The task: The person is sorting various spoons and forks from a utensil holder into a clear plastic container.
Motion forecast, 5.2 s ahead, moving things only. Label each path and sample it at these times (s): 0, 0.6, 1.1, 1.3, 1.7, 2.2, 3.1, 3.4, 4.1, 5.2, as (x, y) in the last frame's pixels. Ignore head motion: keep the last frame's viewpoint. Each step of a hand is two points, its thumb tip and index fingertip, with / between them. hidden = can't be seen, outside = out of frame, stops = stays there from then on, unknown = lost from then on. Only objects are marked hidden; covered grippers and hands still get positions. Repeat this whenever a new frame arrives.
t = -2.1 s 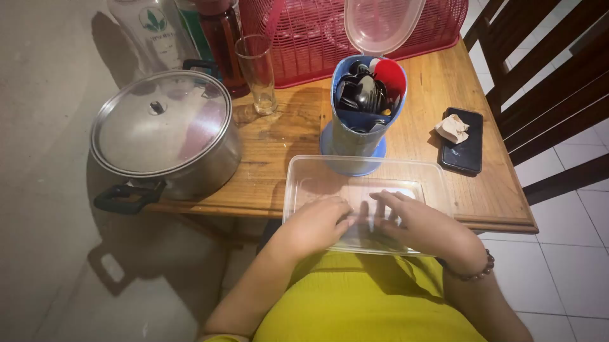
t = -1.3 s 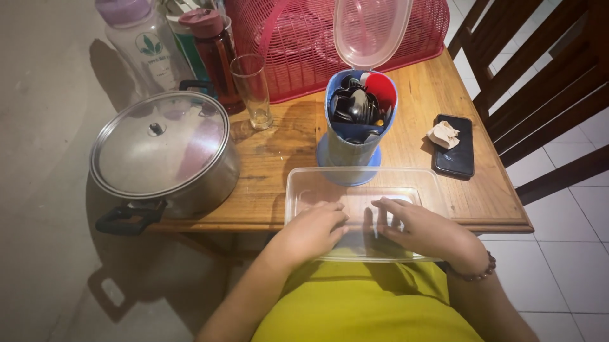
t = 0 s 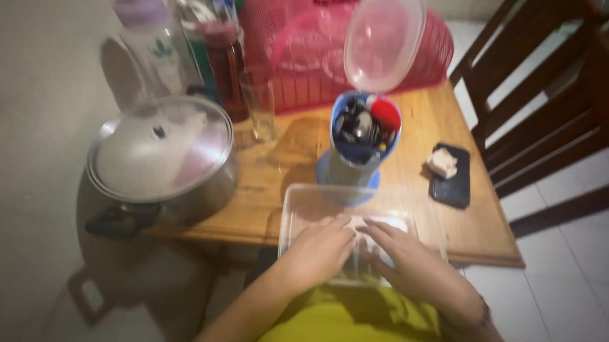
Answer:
bunch of metal spoons: hidden hidden hidden hidden (352, 117) (355, 112) (367, 143) (352, 203) (364, 225) (356, 232)
left hand: (355, 241)/(353, 237) (353, 141)/(344, 124) (358, 142)/(343, 120) (356, 138)/(343, 120) (356, 131)/(341, 120) (361, 127)/(346, 122) (382, 161)/(388, 120) (363, 197)/(373, 212) (348, 239)/(351, 216) (321, 235)/(326, 229)
right hand: (361, 255)/(355, 229) (368, 129)/(369, 120) (353, 126)/(352, 122) (355, 123)/(353, 119) (352, 125)/(347, 117) (353, 101)/(349, 94) (382, 162)/(367, 143) (353, 239)/(350, 197) (383, 237)/(377, 229) (387, 238)/(374, 213)

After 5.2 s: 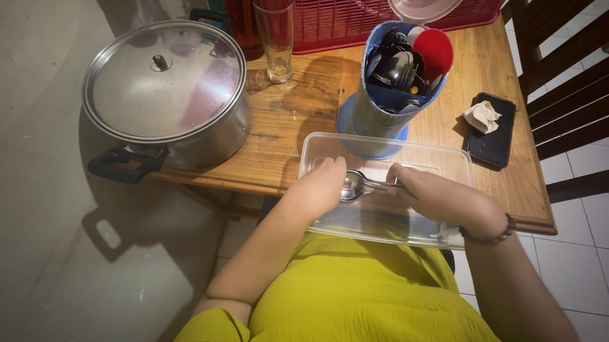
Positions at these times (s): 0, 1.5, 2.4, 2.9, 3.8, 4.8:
bunch of metal spoons: (366, 185) (360, 184) (359, 193) (357, 196) (357, 197) (360, 202)
left hand: (329, 187)/(335, 181) (327, 185)/(329, 170) (332, 189)/(335, 189) (333, 191)/(334, 190) (335, 185)/(338, 176) (343, 195)/(352, 185)
right hand: (400, 193)/(388, 167) (374, 203)/(369, 187) (370, 214)/(360, 197) (382, 214)/(375, 208) (374, 211)/(370, 202) (366, 214)/(360, 191)

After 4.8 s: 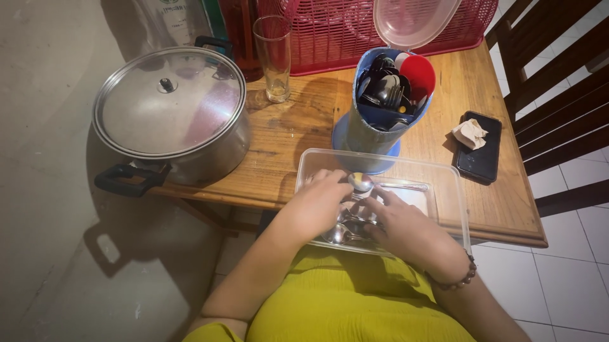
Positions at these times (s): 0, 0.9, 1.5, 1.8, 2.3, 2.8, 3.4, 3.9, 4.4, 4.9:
bunch of metal spoons: (358, 215) (357, 234) stops
bunch of metal forks and spoons: hidden hidden hidden (388, 91) (398, 83) (402, 81) (424, 70) (397, 178) (349, 163) (358, 176)
left hand: (341, 209)/(350, 199) (357, 124)/(361, 103) (363, 110)/(370, 96) (362, 115)/(366, 99) (395, 123)/(371, 84) (403, 112)/(373, 78) (428, 81)/(443, 37) (396, 199)/(398, 208) (366, 169)/(382, 189) (387, 167)/(391, 175)
right hand: (364, 227)/(357, 204) (411, 111)/(410, 101) (387, 113)/(370, 86) (390, 115)/(374, 90) (394, 104)/(382, 79) (397, 100)/(390, 79) (422, 87)/(409, 62) (379, 220)/(474, 149) (377, 190)/(365, 157) (369, 199)/(367, 182)

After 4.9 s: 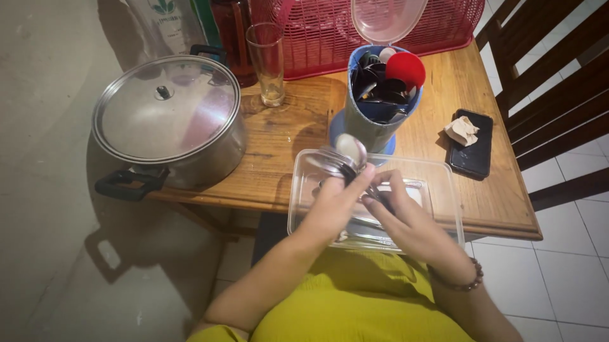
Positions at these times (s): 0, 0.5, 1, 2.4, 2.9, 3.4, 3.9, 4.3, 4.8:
bunch of metal forks and spoons: (354, 173) (357, 175) (366, 173) (361, 186) (360, 193) (364, 198) (363, 202) (364, 201) (369, 211)
left hand: (381, 163)/(386, 172) (366, 179)/(365, 173) (348, 183)/(323, 156) (338, 194)/(335, 196) (336, 195)/(329, 188) (344, 189)/(342, 176) (346, 191)/(343, 175) (353, 193)/(346, 174) (371, 202)/(379, 175)
right hand: (365, 195)/(363, 179) (378, 195)/(367, 191) (394, 195)/(389, 204) (384, 202)/(383, 200) (387, 198)/(385, 197) (388, 197)/(382, 189) (381, 204)/(381, 188) (370, 208)/(373, 183) (386, 206)/(379, 182)

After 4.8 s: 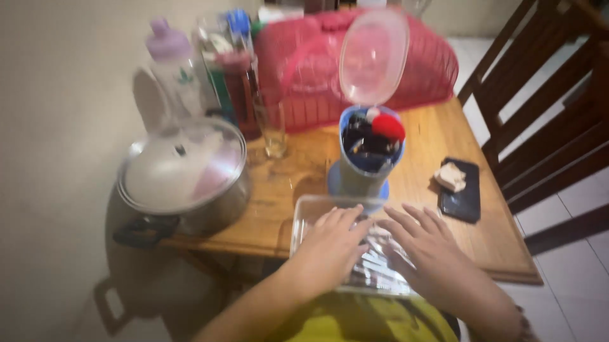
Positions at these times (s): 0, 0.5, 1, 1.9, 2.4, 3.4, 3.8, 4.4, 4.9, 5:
bunch of colored plastic spoons and forks: hidden hidden hidden (364, 122) (367, 121) (373, 108) (383, 84) (330, 196) (335, 207) (337, 212)
left hand: (368, 247)/(373, 221) (370, 142)/(363, 126) (355, 141)/(358, 134) (364, 145)/(360, 134) (373, 144)/(358, 125) (379, 125)/(366, 110) (388, 99)/(392, 76) (349, 207)/(365, 229) (352, 207)/(364, 198) (356, 211)/(359, 205)
right hand: (382, 251)/(374, 227) (381, 136)/(384, 112) (368, 126)/(363, 120) (371, 127)/(365, 125) (373, 118)/(368, 118) (386, 103)/(379, 106) (389, 80)/(384, 73) (354, 249)/(343, 205) (357, 242)/(352, 220) (362, 241)/(357, 230)

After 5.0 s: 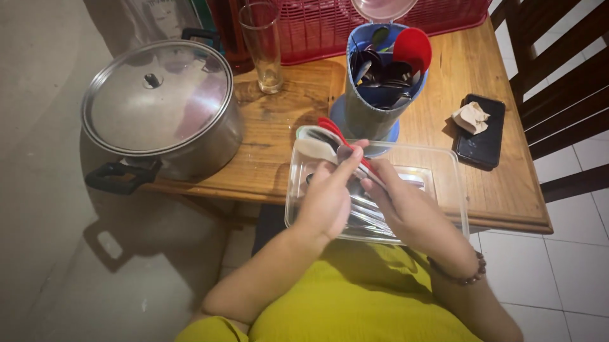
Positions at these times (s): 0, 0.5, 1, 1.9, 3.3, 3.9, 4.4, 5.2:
bunch of colored plastic spoons and forks: (338, 152) (355, 178) (362, 190) (360, 181) (362, 178) (362, 178) (360, 179) (359, 182)
left hand: (360, 151)/(363, 145) (345, 185)/(343, 165) (357, 193)/(355, 189) (350, 182)/(343, 177) (344, 172)/(338, 178) (334, 163)/(330, 169) (328, 163)/(326, 169) (329, 159)/(322, 165)
right hand: (363, 185)/(359, 173) (385, 204)/(379, 206) (381, 208)/(380, 210) (380, 192)/(377, 182) (385, 189)/(380, 176) (399, 193)/(386, 154) (390, 199)/(374, 183) (388, 167)/(373, 187)

